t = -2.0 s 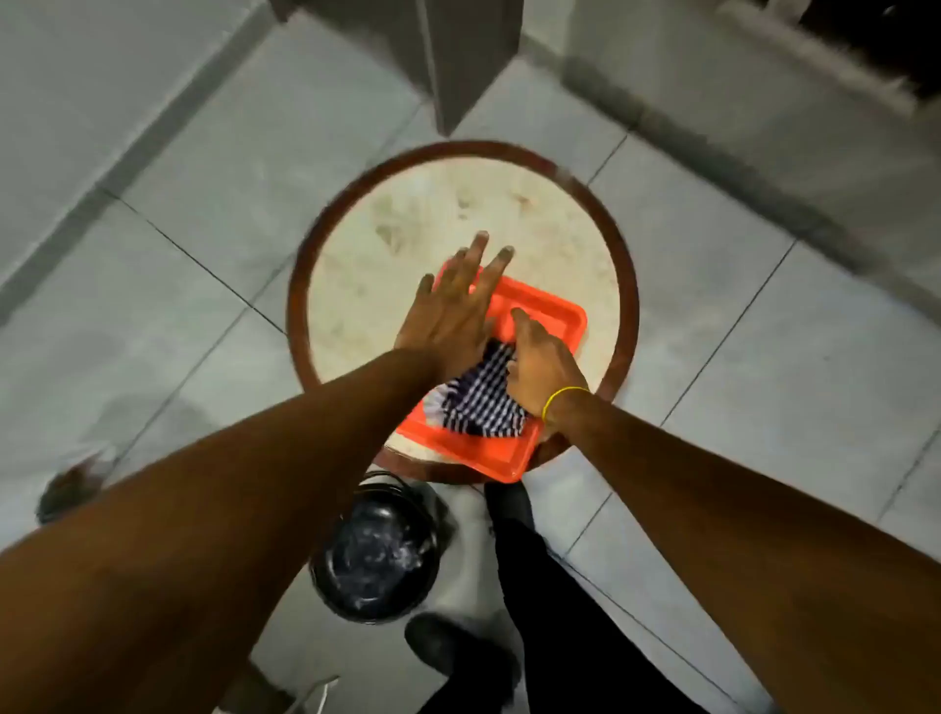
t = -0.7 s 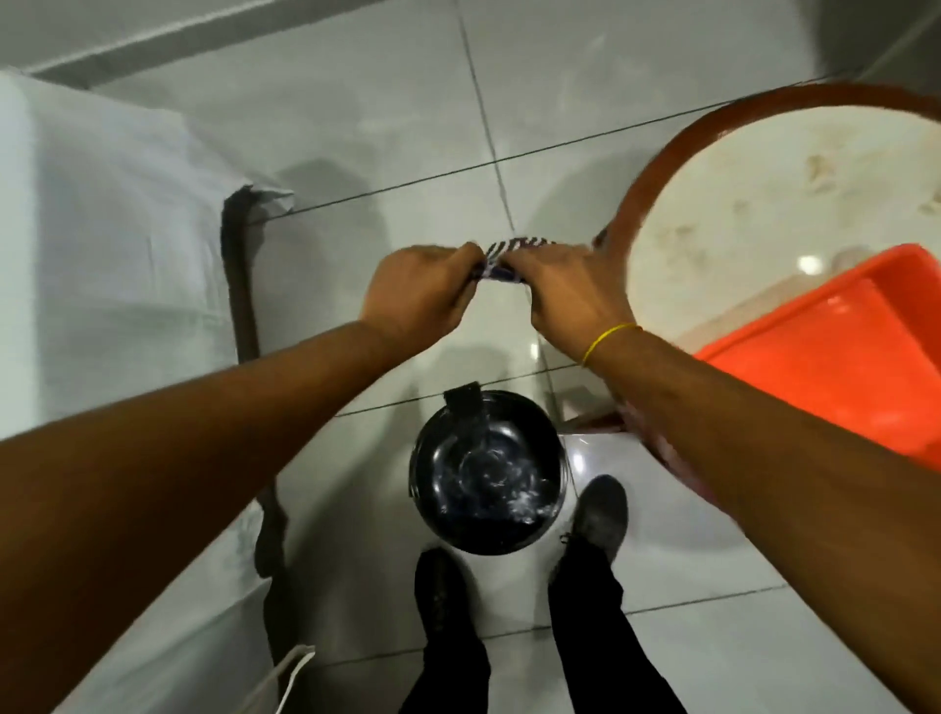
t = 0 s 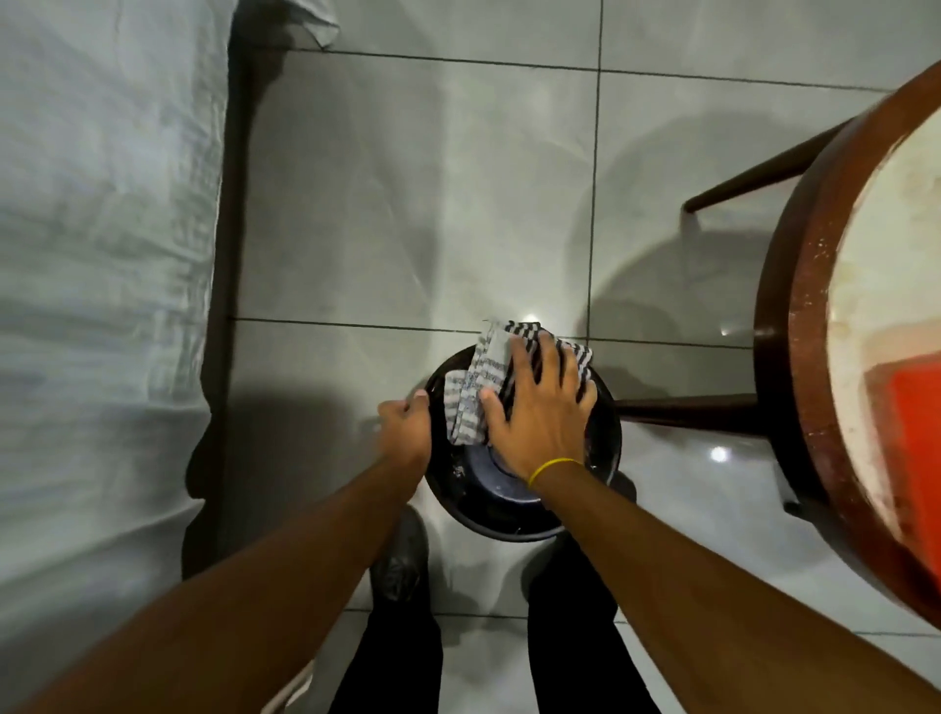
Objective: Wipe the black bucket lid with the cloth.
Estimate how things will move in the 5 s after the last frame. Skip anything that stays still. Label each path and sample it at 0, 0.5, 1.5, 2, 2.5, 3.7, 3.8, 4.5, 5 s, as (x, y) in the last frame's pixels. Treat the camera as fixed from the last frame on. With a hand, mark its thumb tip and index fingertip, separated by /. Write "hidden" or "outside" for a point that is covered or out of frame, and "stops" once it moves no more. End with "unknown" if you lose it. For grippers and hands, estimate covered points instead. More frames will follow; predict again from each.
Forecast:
black and white checkered cloth: (512, 380) (472, 428) (513, 355) (570, 421) (548, 476) (531, 476) (516, 471) (499, 478) (579, 460)
left hand: (422, 393)/(415, 409) (403, 362)/(461, 391) (422, 343)/(438, 371) (410, 389)/(437, 401) (399, 425)/(414, 447) (553, 371)/(522, 352) (553, 368)/(520, 351) (540, 355)/(511, 363) (546, 364)/(512, 365)
right hand: (488, 390)/(518, 341) (445, 463)/(425, 416) (479, 350)/(499, 316) (559, 387)/(604, 390) (556, 450)/(599, 498) (470, 495)/(497, 434) (452, 477)/(490, 424) (438, 508)/(470, 437) (595, 510)/(542, 479)

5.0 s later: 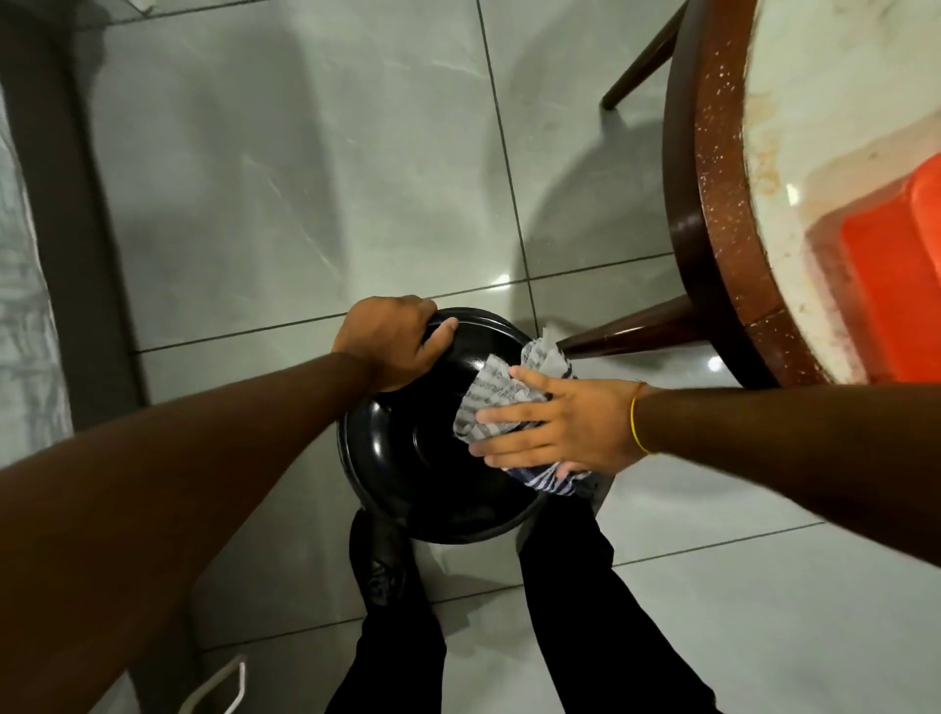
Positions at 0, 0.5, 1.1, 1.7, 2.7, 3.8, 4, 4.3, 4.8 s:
black and white checkered cloth: (522, 417) (518, 430) (443, 491) (491, 476) (457, 397) (376, 450) (429, 421) (527, 446) (498, 497)
left hand: (455, 318)/(421, 329) (450, 317)/(416, 335) (449, 322)/(414, 340) (450, 329)/(416, 340) (387, 316)/(371, 363) (400, 334)/(382, 364) (394, 342)/(374, 364) (384, 347)/(374, 374) (485, 381)/(470, 348)
right hand: (553, 466)/(482, 448) (547, 472)/(473, 451) (374, 526)/(372, 462) (478, 542)/(435, 483) (405, 453)/(409, 381) (346, 499)/(324, 434) (385, 470)/(389, 400) (474, 435)/(529, 400) (523, 506)/(559, 446)

